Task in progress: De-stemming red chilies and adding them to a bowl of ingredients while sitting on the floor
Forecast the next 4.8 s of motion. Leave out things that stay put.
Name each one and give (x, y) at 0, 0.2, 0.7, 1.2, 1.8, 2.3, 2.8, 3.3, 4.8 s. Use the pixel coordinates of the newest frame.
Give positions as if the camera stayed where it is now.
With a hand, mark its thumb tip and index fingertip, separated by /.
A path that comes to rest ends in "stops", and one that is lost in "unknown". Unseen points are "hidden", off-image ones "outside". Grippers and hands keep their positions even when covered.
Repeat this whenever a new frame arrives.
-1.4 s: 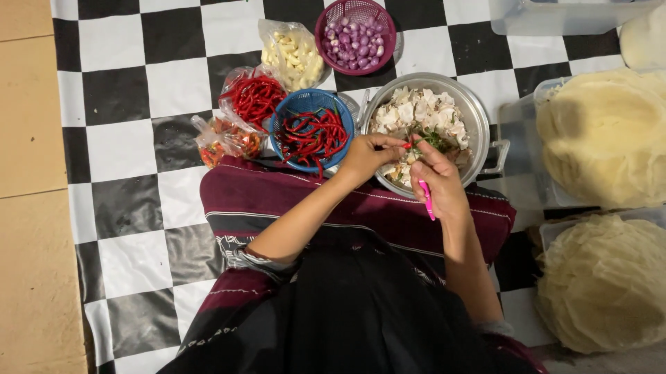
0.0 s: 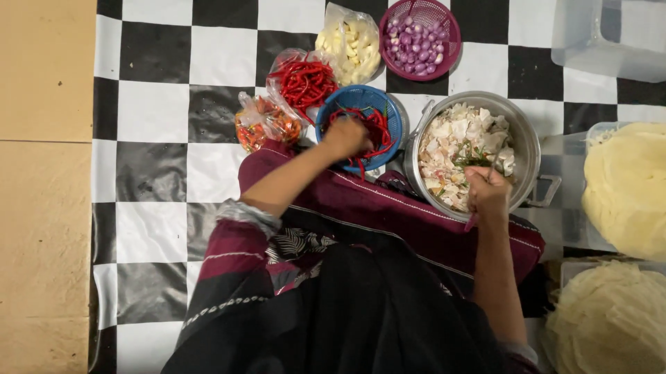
pink-handled knife: (476, 204) (478, 205) (456, 193) (449, 193) (453, 191) (459, 190) (460, 190) (487, 188) (475, 191)
long red chili: hidden hidden (376, 123) (419, 145) (417, 147) (427, 155) (436, 190) (296, 66) hidden
left hand: (366, 138)/(357, 135) (380, 153)/(378, 155) (381, 121)/(376, 120) (427, 144)/(422, 142) (434, 142)/(429, 144) (447, 153)/(438, 149) (464, 187)/(462, 181) (309, 92)/(321, 69) (354, 116)/(356, 117)
right hand: (468, 172)/(470, 165) (471, 174)/(477, 163) (455, 180)/(453, 157) (450, 176)/(459, 154) (450, 177)/(463, 150) (461, 178)/(460, 165) (468, 166)/(459, 167) (493, 172)/(476, 162) (487, 174)/(472, 162)

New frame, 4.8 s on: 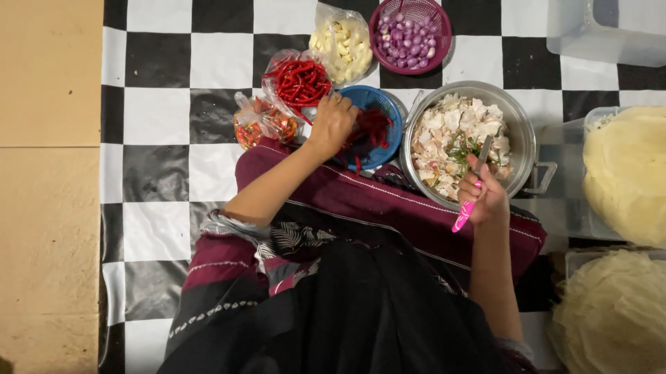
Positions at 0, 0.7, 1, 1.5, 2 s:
pink-handled knife: (475, 184) (470, 180) (459, 180) (449, 181) (471, 179)
long red chili: hidden (348, 108) (376, 118) (409, 135) (414, 138)
left hand: (350, 114)/(352, 115) (345, 119)/(349, 118) (400, 122)/(396, 121) (433, 143)/(428, 138) (410, 149)/(412, 140)
right hand: (485, 166)/(470, 155) (478, 162)/(464, 152) (462, 169)/(455, 147) (451, 170)/(454, 149) (482, 156)/(464, 149)

